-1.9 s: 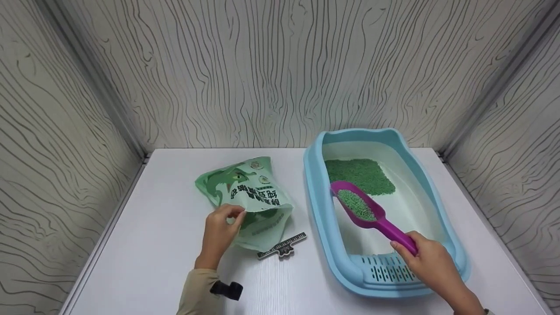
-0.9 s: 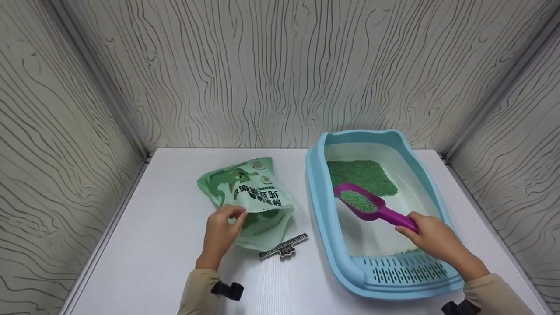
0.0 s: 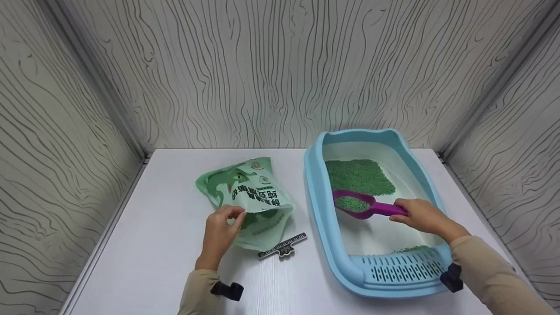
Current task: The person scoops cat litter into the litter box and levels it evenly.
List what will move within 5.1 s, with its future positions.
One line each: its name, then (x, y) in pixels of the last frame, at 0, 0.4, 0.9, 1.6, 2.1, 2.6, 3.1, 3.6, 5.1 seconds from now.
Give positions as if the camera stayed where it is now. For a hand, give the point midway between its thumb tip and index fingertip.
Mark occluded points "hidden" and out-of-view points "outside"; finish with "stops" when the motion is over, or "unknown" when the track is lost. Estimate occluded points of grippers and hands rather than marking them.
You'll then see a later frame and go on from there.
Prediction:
purple plastic scoop: (364, 207) (359, 209) (351, 210) (355, 206) (362, 204) (370, 205) (378, 204) (385, 203) (386, 206)
right hand: (397, 224) (390, 224) (378, 222) (381, 218) (390, 217) (398, 218) (407, 216) (415, 215) (419, 225)

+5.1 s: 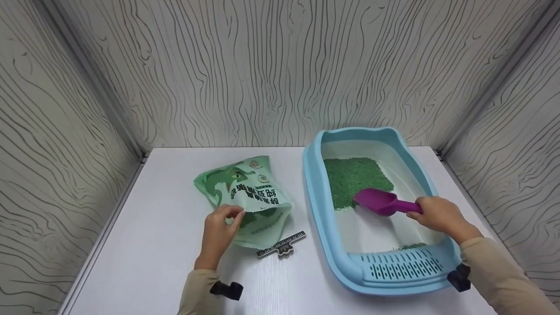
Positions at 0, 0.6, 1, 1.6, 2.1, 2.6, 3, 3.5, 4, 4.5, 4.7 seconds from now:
purple plastic scoop: (385, 204) (377, 206) (374, 206) (375, 205) (374, 204) (373, 203) (368, 206) (360, 209) (353, 214) (346, 218) (342, 219)
right hand: (418, 223) (410, 227) (408, 230) (413, 233) (414, 236) (414, 236) (411, 237) (402, 240) (393, 242) (387, 244) (382, 245)

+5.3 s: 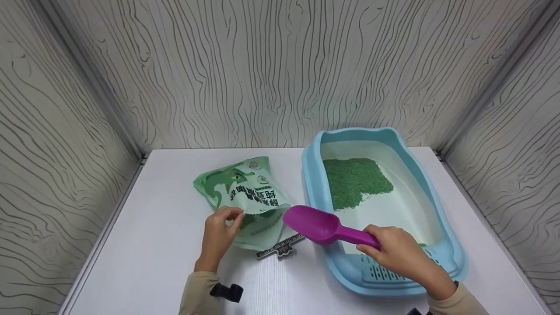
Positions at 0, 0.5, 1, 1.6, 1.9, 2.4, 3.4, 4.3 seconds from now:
purple plastic scoop: (326, 228) (316, 232) (302, 235) (300, 231) (297, 229) (295, 229) (289, 231) (282, 224)
right hand: (366, 252) (354, 255) (342, 256) (337, 254) (333, 254) (327, 253) (310, 253) (301, 248)

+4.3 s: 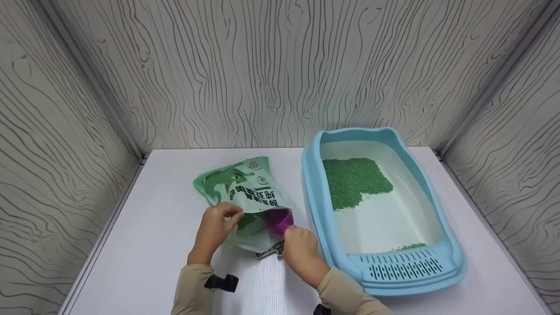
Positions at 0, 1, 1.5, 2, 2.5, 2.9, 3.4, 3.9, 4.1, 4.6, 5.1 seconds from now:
purple plastic scoop: (282, 224) (274, 218) (273, 218) (273, 219) (269, 221) (265, 227) (267, 231) (269, 234) (269, 236) (272, 239) (274, 239)
right hand: (300, 247) (289, 241) (286, 240) (290, 243) (287, 247) (286, 257) (289, 262) (292, 264) (293, 267) (297, 268) (300, 270)

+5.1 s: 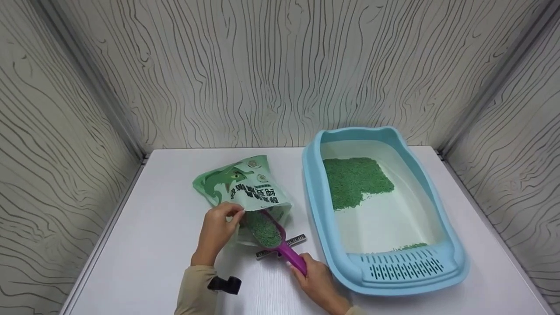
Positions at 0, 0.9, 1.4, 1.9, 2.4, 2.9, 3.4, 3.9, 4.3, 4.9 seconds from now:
purple plastic scoop: (274, 239) (276, 243) (277, 243) (278, 243) (283, 244) (290, 244) (299, 241) (312, 237) (320, 231) (331, 224)
right hand: (300, 269) (303, 278) (304, 278) (306, 277) (314, 280) (322, 280) (333, 279) (345, 275) (351, 270) (362, 262)

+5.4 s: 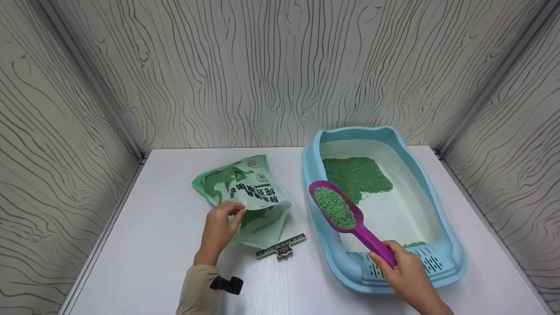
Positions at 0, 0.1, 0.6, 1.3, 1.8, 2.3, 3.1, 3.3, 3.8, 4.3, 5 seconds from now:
purple plastic scoop: (347, 219) (350, 218) (361, 214) (370, 211) (378, 209) (385, 207) (395, 207) (398, 206) (402, 205) (406, 206) (410, 209)
right hand: (379, 258) (381, 257) (392, 253) (401, 249) (409, 247) (415, 245) (424, 241) (426, 239) (430, 237) stops

